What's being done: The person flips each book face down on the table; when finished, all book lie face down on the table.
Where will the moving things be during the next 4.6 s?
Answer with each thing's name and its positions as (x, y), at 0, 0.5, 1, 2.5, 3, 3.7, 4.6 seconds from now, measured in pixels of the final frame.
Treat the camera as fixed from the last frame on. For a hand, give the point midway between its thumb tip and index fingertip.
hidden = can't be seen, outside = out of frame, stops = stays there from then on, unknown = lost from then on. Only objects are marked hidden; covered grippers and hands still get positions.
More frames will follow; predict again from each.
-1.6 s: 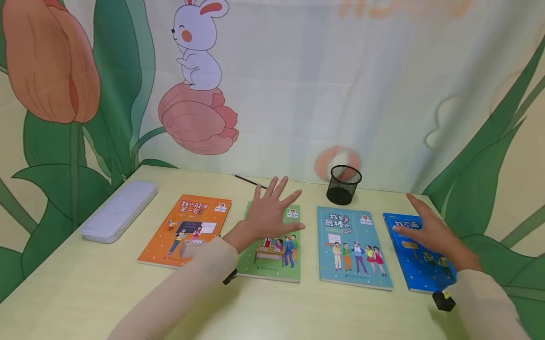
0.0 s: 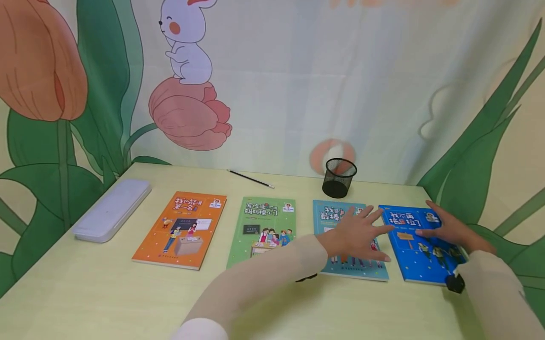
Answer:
dark blue book: (421, 244) (421, 244) (421, 244) (420, 241) (418, 241) (421, 239) (426, 234)
right hand: (411, 212) (410, 211) (408, 211) (405, 210) (403, 208) (413, 204) (417, 195)

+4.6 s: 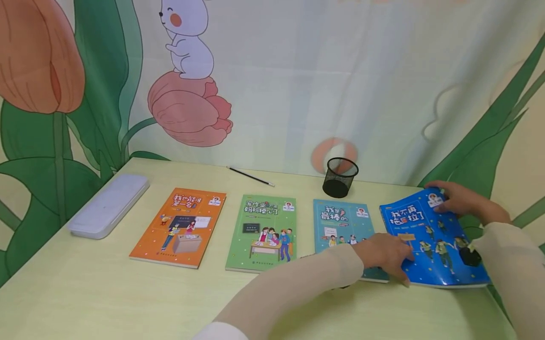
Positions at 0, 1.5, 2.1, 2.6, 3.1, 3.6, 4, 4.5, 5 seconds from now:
dark blue book: (431, 237) (436, 232) (430, 219) (431, 211) (431, 206) (435, 198) (430, 205) (429, 201) (429, 200)
left hand: (402, 265) (422, 250) (441, 250) (437, 243) (429, 236) (417, 230) (412, 226) (408, 218) (407, 213)
right hand: (418, 196) (425, 186) (439, 179) (440, 172) unknown

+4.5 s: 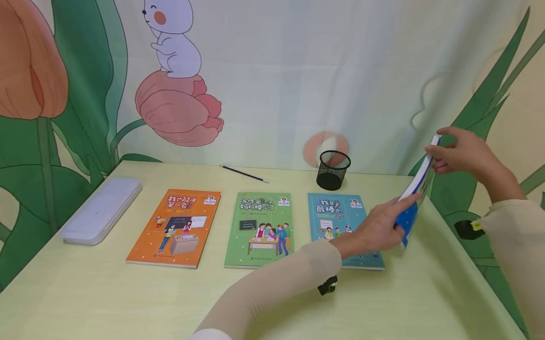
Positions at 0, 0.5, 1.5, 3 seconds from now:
dark blue book: (419, 190) (419, 189) (421, 187) (412, 202)
left hand: (400, 207) (399, 202) (400, 200) (380, 202)
right hand: (418, 141) (426, 142) (427, 163) (425, 170)

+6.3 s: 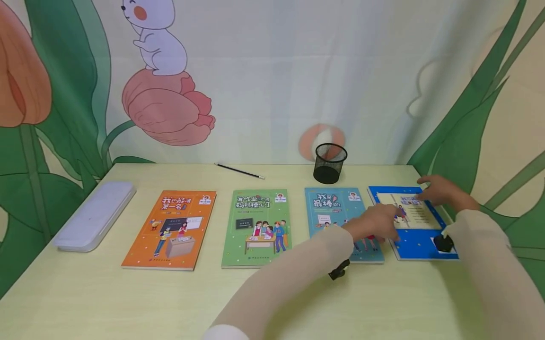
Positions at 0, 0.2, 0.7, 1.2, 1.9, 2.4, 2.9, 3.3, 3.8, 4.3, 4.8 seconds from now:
left hand: (393, 222) (387, 218) (355, 226) (335, 243) (324, 249) unknown
right hand: (405, 187) (398, 182) (371, 179) (346, 182) (336, 188) (332, 190) (331, 193) (331, 193) (337, 186) (345, 182) (349, 184)

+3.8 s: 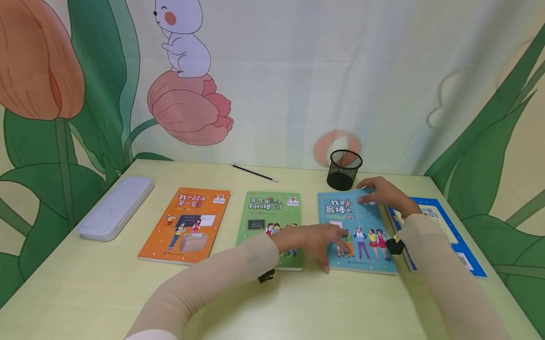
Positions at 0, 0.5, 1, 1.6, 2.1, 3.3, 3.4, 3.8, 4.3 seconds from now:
light blue book: (355, 231) (355, 230) (356, 229) (359, 225) (360, 215) (370, 187) (370, 187) (365, 189) (366, 179)
left hand: (336, 254) (336, 254) (336, 254) (353, 242) (382, 236) (355, 210) (354, 208) (350, 197) (345, 186)
right hand: (350, 192) (359, 189) (362, 191) (367, 184) (367, 173) (371, 157) (371, 155) (377, 142) (387, 144)

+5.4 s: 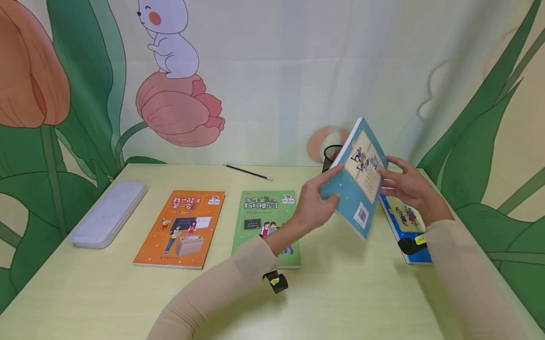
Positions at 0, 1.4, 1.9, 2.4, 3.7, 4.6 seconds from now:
light blue book: (357, 177) (349, 219) (348, 225) stops
left hand: (335, 180) (327, 224) (328, 228) (328, 229) (328, 229) (292, 223)
right hand: (373, 162) (359, 184) (357, 191) (355, 192) (358, 193) (333, 184)

